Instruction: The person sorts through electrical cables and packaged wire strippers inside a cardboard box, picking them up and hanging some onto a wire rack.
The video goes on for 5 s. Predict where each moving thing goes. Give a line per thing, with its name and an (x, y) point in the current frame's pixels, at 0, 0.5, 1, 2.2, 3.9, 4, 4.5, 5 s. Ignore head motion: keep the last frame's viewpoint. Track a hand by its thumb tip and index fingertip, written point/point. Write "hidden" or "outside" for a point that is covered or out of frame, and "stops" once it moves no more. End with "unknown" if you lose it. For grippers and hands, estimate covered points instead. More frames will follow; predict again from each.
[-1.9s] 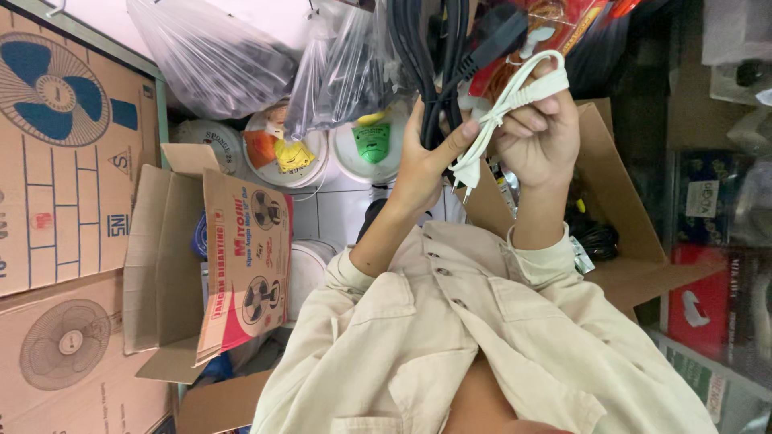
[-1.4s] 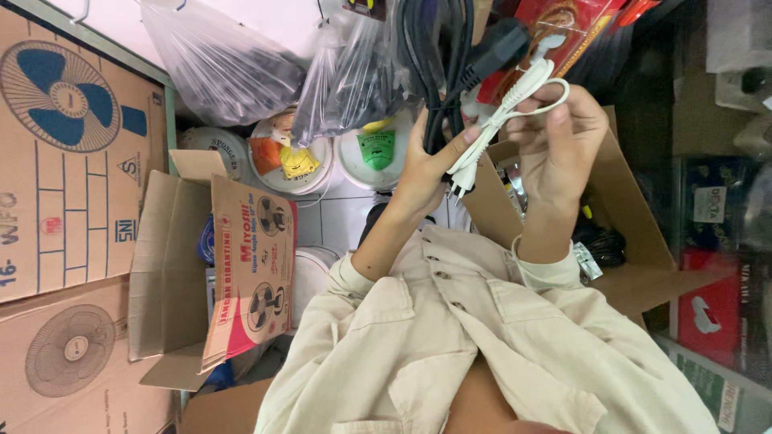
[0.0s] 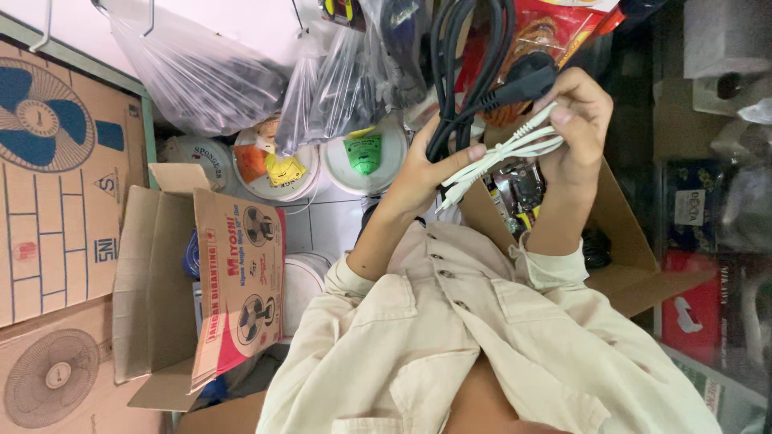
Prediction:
white bundled power cord: (498, 153) (498, 153) (491, 116) (495, 110) hidden hidden hidden hidden
black bundled power cord: (468, 87) (460, 79) (431, 73) (441, 87) (511, 46) (513, 50) (489, 94) (488, 96)
left hand: (479, 153)/(473, 112) (473, 152)/(466, 116) (469, 134)/(452, 102) (473, 143)/(449, 104) (515, 116)/(512, 96) (508, 123)/(507, 100) (462, 136)/(455, 135) (476, 141)/(477, 112)
right hand: (565, 106)/(551, 102) (534, 100)/(520, 105) (591, 171)/(576, 124) (483, 149)/(494, 122) outside outside (548, 60)/outside (535, 135)/(573, 78)

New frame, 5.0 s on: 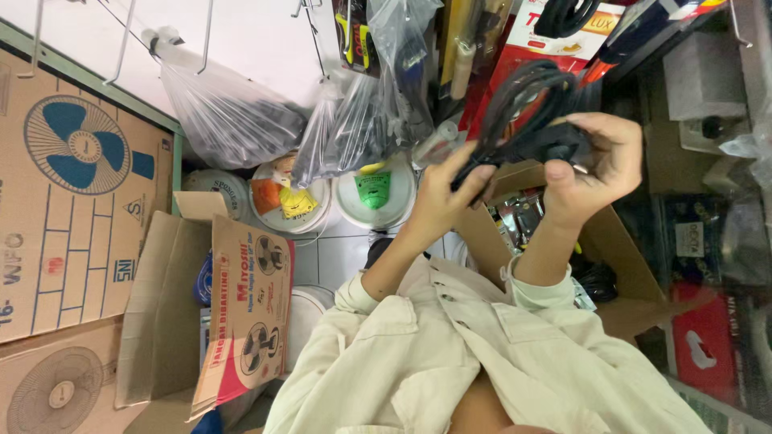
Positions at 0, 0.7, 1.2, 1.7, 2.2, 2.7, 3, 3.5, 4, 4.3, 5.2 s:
black bundled power cord: (507, 130) (479, 127) (465, 129) (527, 146) (562, 157) (567, 156) (569, 160) (596, 168) (587, 166) (582, 162) (496, 143)
left hand: (492, 170)/(494, 146) (456, 147)/(479, 146) (438, 153)/(470, 136) (510, 188)/(500, 142) (492, 204)/(485, 151) (493, 197)/(469, 145) (488, 198)/(468, 125) (491, 197)/(494, 191) (486, 195)/(487, 175) (467, 196)/(484, 176) (488, 191)/(476, 160)
right hand: (550, 165)/(582, 121) (558, 157)/(550, 127) (552, 143)/(544, 102) (540, 153)/(577, 89) (639, 132)/(653, 82) (629, 122)/(619, 77) (644, 133)/(645, 85) (672, 191)/(726, 154) (674, 164)/(687, 114) (659, 154)/(662, 111) (502, 171)/(484, 146)

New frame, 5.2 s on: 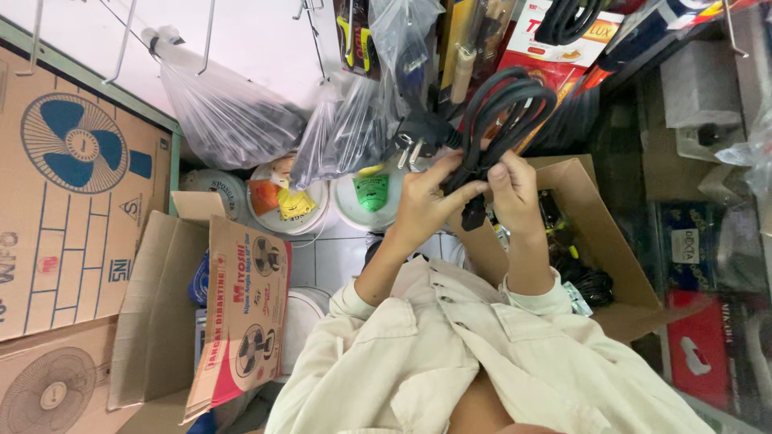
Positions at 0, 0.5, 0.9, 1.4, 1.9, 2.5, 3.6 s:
black bundled power cord: (489, 139) (620, 110) outside outside outside (683, 78) (649, 31)
left hand: (483, 187)/(470, 156) (588, 171)/(582, 135) (765, 43)/outside (728, 94)/(741, 81) outside (669, 88)/(649, 97) (658, 53)/(646, 13)
right hand: (496, 167)/(477, 143) (626, 141)/(590, 112) outside outside outside (696, 80)/(679, 91) (676, 3)/(666, 3)

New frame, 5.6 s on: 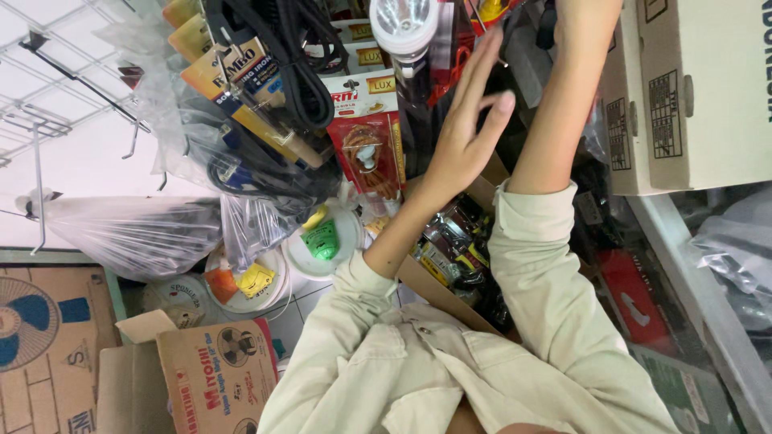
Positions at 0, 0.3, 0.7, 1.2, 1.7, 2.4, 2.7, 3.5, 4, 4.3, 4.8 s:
packaged yellow-handled wire stripper: hidden hidden hidden hidden (425, 219) (431, 220) (431, 233) (387, 228) (378, 218) (385, 224) (379, 259)
packaged yellow-handled wire stripper: hidden hidden hidden hidden hidden hidden hidden (435, 231) (479, 243) (479, 212) (448, 223)
left hand: (505, 102)/(494, 52) (542, 43)/outside unknown

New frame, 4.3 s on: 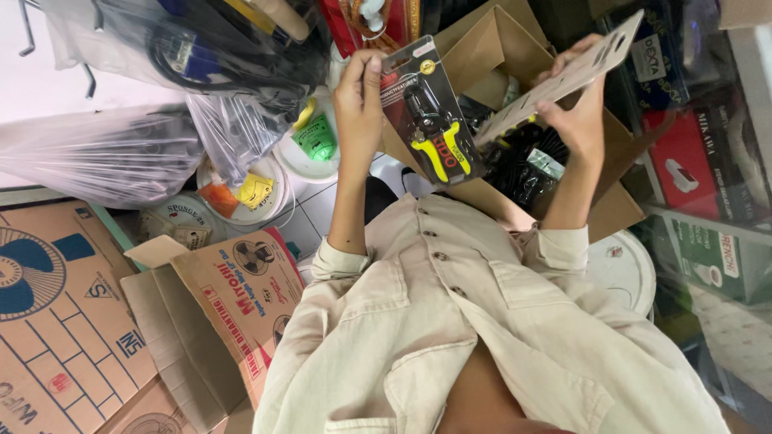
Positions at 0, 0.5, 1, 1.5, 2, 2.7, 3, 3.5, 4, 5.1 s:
packaged yellow-handled wire stripper: (429, 118) (426, 165) (457, 156) (445, 146) (335, 144) (299, 152) (308, 157) (293, 156) stops
packaged yellow-handled wire stripper: (557, 82) (516, 105) (526, 109) (533, 113) (473, 129) (452, 103) (428, 89) (429, 127) (406, 117) (450, 122)
left hand: (377, 60)/(386, 66) (382, 75)/(380, 60) (418, 162)/(450, 156) (415, 172)/(448, 172) (281, 209)/(357, 155) (256, 227)/(325, 162) (263, 231)/(332, 163) (251, 231)/(319, 161) (252, 230)/(316, 161) (257, 229)/(311, 157)
right hand: (535, 102)/(577, 48) (544, 61)/(531, 45) (566, 76)/(530, 59) (580, 91)/(519, 72) (524, 64)/(425, 76) (498, 79)/(430, 70) (383, 121)/(461, 53) (470, 71)/(394, 80) (478, 47)/(375, 98) (441, 103)/(387, 110)

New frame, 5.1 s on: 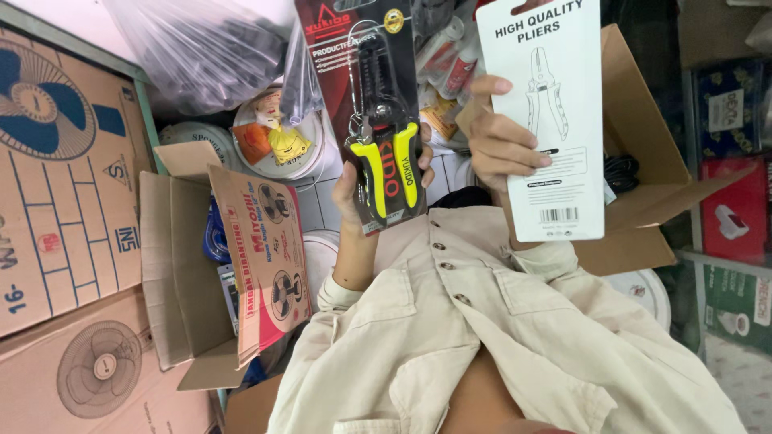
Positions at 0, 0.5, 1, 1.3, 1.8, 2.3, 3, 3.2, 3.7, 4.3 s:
packaged yellow-handled wire stripper: (378, 115) (374, 117) (380, 121) (393, 127) (400, 128) (394, 126) (334, 63) (327, 38) (351, 30) (344, 15)
packaged yellow-handled wire stripper: (546, 115) (503, 95) (503, 101) (533, 128) (504, 150) (521, 107) outside outside outside outside
left hand: (344, 169)/(406, 118) (339, 170)/(403, 120) (342, 170)/(407, 129) (343, 168)/(423, 130) (348, 158)/(431, 133) (357, 164)/(427, 128) (297, 104)/(328, 80) (285, 80)/(320, 60) (299, 63)/(335, 51) (294, 52)/(331, 38)
right hand: (541, 96)/(491, 90) (526, 79)/(530, 56) (522, 89)/(528, 64) (545, 96)/(520, 96) (510, 157)/(527, 158) (539, 107)/(544, 71) outside outside outside outside

